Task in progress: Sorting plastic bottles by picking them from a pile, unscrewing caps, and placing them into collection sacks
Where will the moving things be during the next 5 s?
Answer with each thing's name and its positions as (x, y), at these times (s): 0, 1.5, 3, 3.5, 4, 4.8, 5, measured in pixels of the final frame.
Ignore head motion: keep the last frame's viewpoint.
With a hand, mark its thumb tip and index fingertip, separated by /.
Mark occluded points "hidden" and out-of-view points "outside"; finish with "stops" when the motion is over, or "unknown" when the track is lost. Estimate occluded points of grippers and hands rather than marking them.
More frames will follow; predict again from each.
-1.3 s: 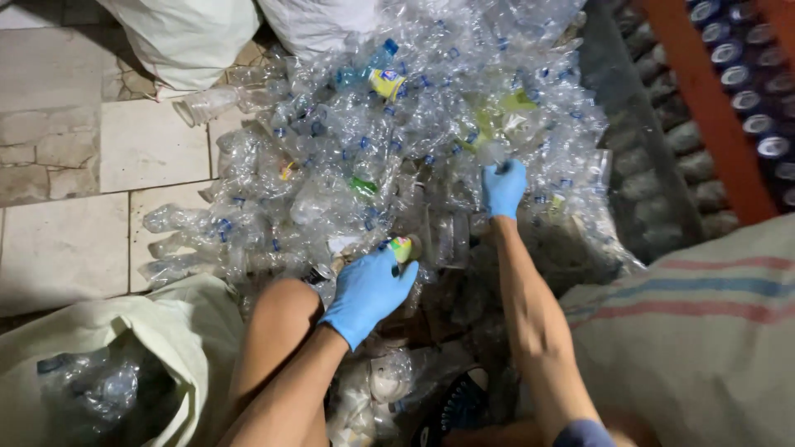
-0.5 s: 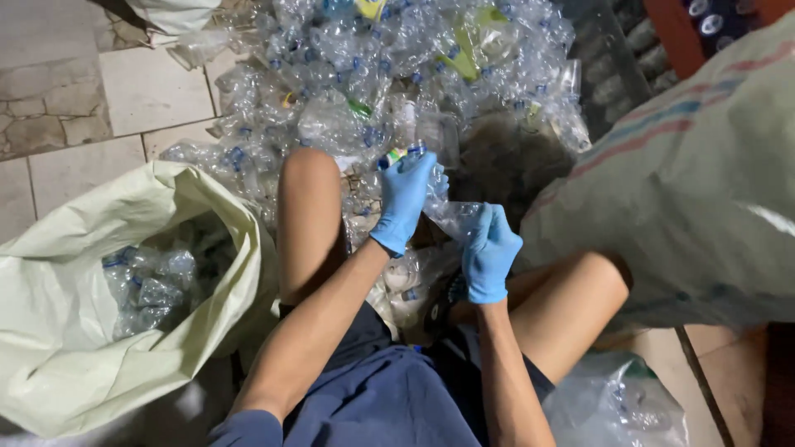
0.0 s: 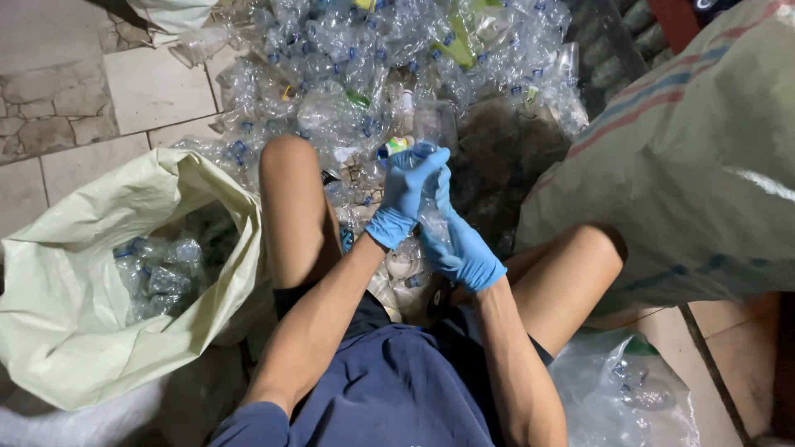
clear plastic bottle with blue neck ring: (432, 209) (447, 216) (445, 209) (437, 204) (464, 221) (446, 198) (443, 195)
left hand: (451, 154)/(444, 167) (468, 169)/(457, 179) (438, 165)/(436, 181) (463, 163)/(450, 194) (507, 212)/(484, 217) (433, 126)/(442, 170) (452, 124)/(449, 168)
right hand: (449, 199)/(435, 230) (448, 213)/(440, 232) (457, 204)/(451, 223) (458, 197)/(448, 221) (444, 230)/(446, 250) (471, 196)/(458, 214) (470, 193)/(450, 212)

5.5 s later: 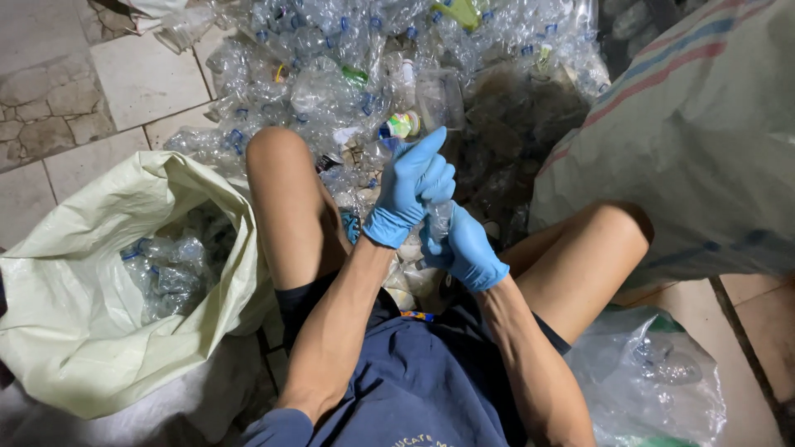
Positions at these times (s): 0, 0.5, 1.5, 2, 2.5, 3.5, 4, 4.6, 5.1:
clear plastic bottle with blue neck ring: (434, 209) (431, 206) (430, 173) (423, 188) (411, 190) (122, 252) (136, 280) hidden hidden
small container with yellow-green label: (401, 124) (401, 124) (401, 124) (401, 124) (401, 124) hidden hidden hidden (370, 98)
left hand: (435, 138)/(420, 182) (428, 125)/(420, 162) (405, 131)/(403, 138) (416, 149)/(408, 153) (399, 140)/(392, 161) (218, 176)/(232, 180) (247, 156)/(261, 171) (342, 153)/(345, 162) (379, 100)/(362, 127)
right hand: (435, 206)/(447, 234) (454, 196)/(440, 227) (432, 168)/(446, 179) (415, 198)/(419, 212) (413, 202)/(424, 192) (139, 265)/(136, 235) (148, 283)/(157, 264) (148, 139)/(158, 141) (464, 117)/(464, 127)

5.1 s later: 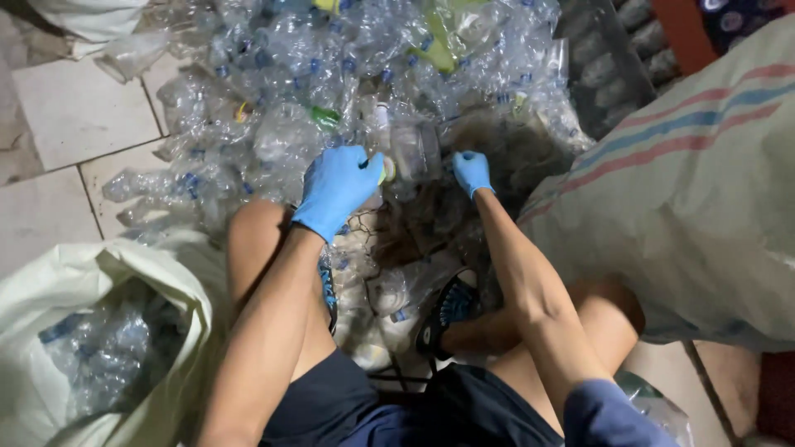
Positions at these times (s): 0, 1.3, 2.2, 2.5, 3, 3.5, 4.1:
dirty clear plastic bottle: hidden (470, 137) (399, 167) (393, 175) (406, 202) (383, 179) (393, 180)
left hand: (385, 158)/(363, 183) (431, 135)/(409, 146) (393, 119)/(397, 134) (400, 136)/(409, 154) (419, 165)/(411, 170) (390, 134)/(381, 148) (411, 142)/(404, 160)
right hand: (456, 156)/(455, 165) (476, 152)/(486, 141) (416, 201)/(430, 181) (393, 234)/(400, 228) (404, 260)/(407, 262) (395, 200)/(402, 165) (392, 207)/(396, 186)

